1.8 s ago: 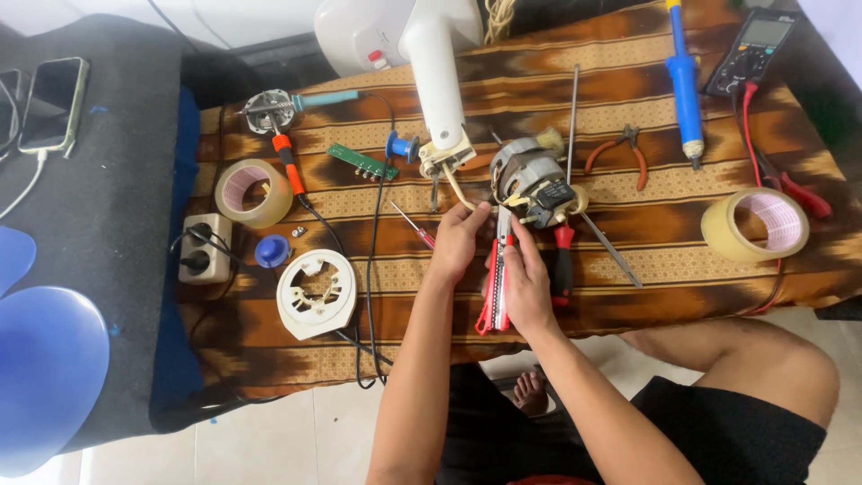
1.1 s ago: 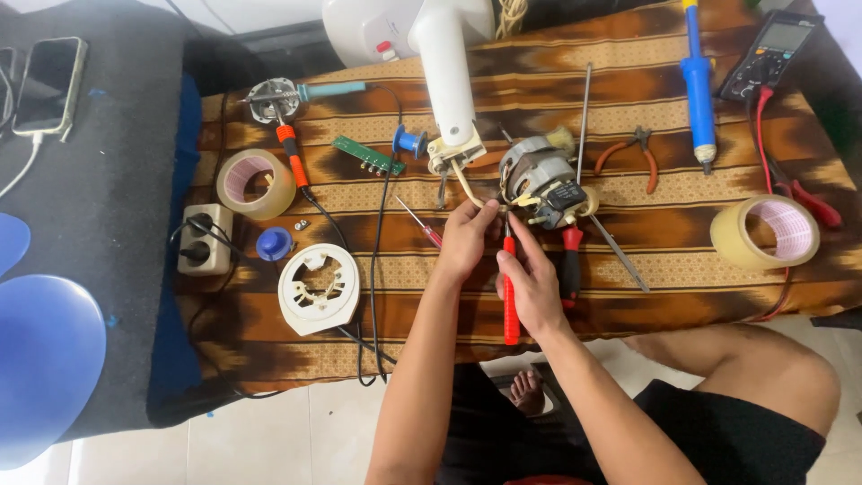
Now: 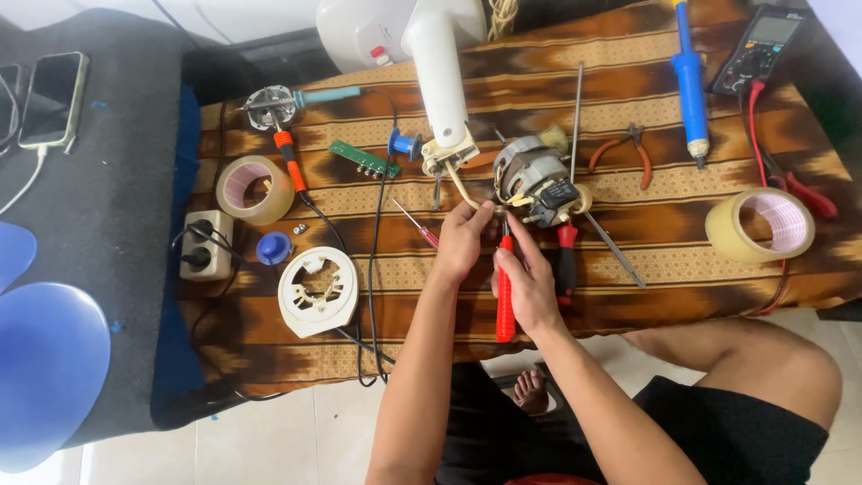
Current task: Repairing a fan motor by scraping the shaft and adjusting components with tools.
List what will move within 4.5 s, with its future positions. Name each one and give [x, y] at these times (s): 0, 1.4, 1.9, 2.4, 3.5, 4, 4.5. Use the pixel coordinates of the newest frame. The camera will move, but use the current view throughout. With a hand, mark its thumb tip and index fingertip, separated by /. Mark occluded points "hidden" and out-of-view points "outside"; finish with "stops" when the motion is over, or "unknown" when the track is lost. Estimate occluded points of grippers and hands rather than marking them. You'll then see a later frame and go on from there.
red utility knife: [505, 280] [503, 280] [506, 280] [504, 278] [505, 277] [542, 292] [527, 291]
left hand: [490, 204]/[496, 214] [489, 202]/[495, 213] [487, 201]/[495, 211] [489, 201]/[498, 214] [479, 199]/[483, 197] [496, 214]/[495, 226] [484, 218]/[488, 212]
right hand: [499, 254]/[503, 215] [498, 253]/[502, 215] [495, 256]/[497, 218] [498, 251]/[503, 214] [505, 252]/[510, 214] [533, 263]/[528, 230] [511, 264]/[504, 234]

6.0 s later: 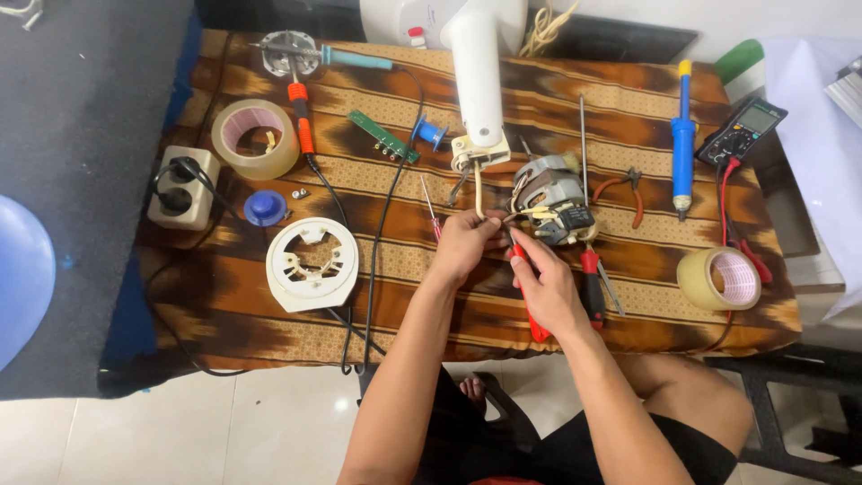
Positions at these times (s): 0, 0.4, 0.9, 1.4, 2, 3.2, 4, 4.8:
metal fan motor: [552, 199] [552, 199] [552, 199] [552, 199] [552, 199] [566, 193] stops

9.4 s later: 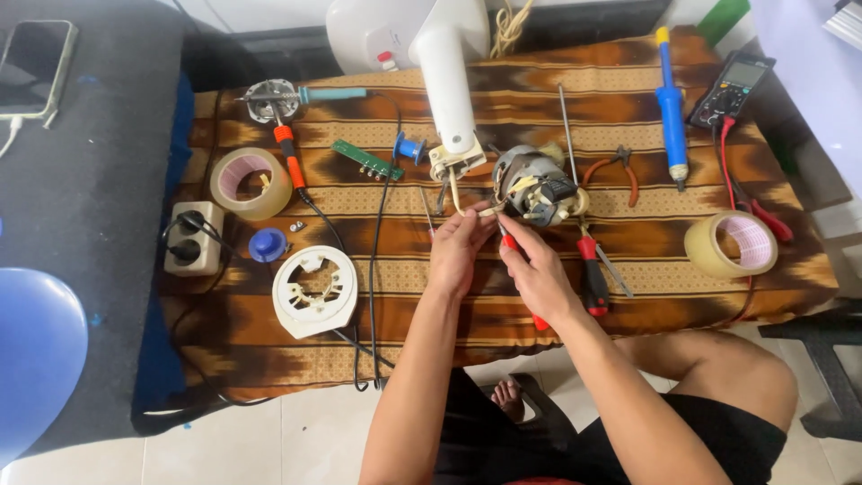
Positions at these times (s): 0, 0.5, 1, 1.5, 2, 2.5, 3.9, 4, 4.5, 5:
red utility knife: [523, 275] [522, 275] [520, 274] [520, 274] [519, 278] [537, 294] [634, 226] [653, 228] [644, 239] [644, 239]
cream motor cable: [458, 207] [459, 210] [456, 209] [458, 210] [458, 209] [462, 211] [475, 221] stops
left hand: [470, 212]/[486, 201] [471, 211]/[488, 201] [470, 211]/[486, 201] [473, 211]/[489, 202] [473, 211]/[488, 202] [478, 212]/[491, 205] [519, 335]/[486, 304] [529, 340]/[505, 301] [530, 348]/[499, 302] [492, 333]/[454, 280]
right hand: [506, 247]/[498, 216] [505, 242]/[500, 212] [504, 245]/[498, 214] [505, 247]/[499, 215] [503, 249]/[497, 216] [527, 267]/[528, 232] [634, 221]/[642, 200] [649, 226]/[660, 202] [523, 279]/[539, 310] [506, 290]/[501, 293]

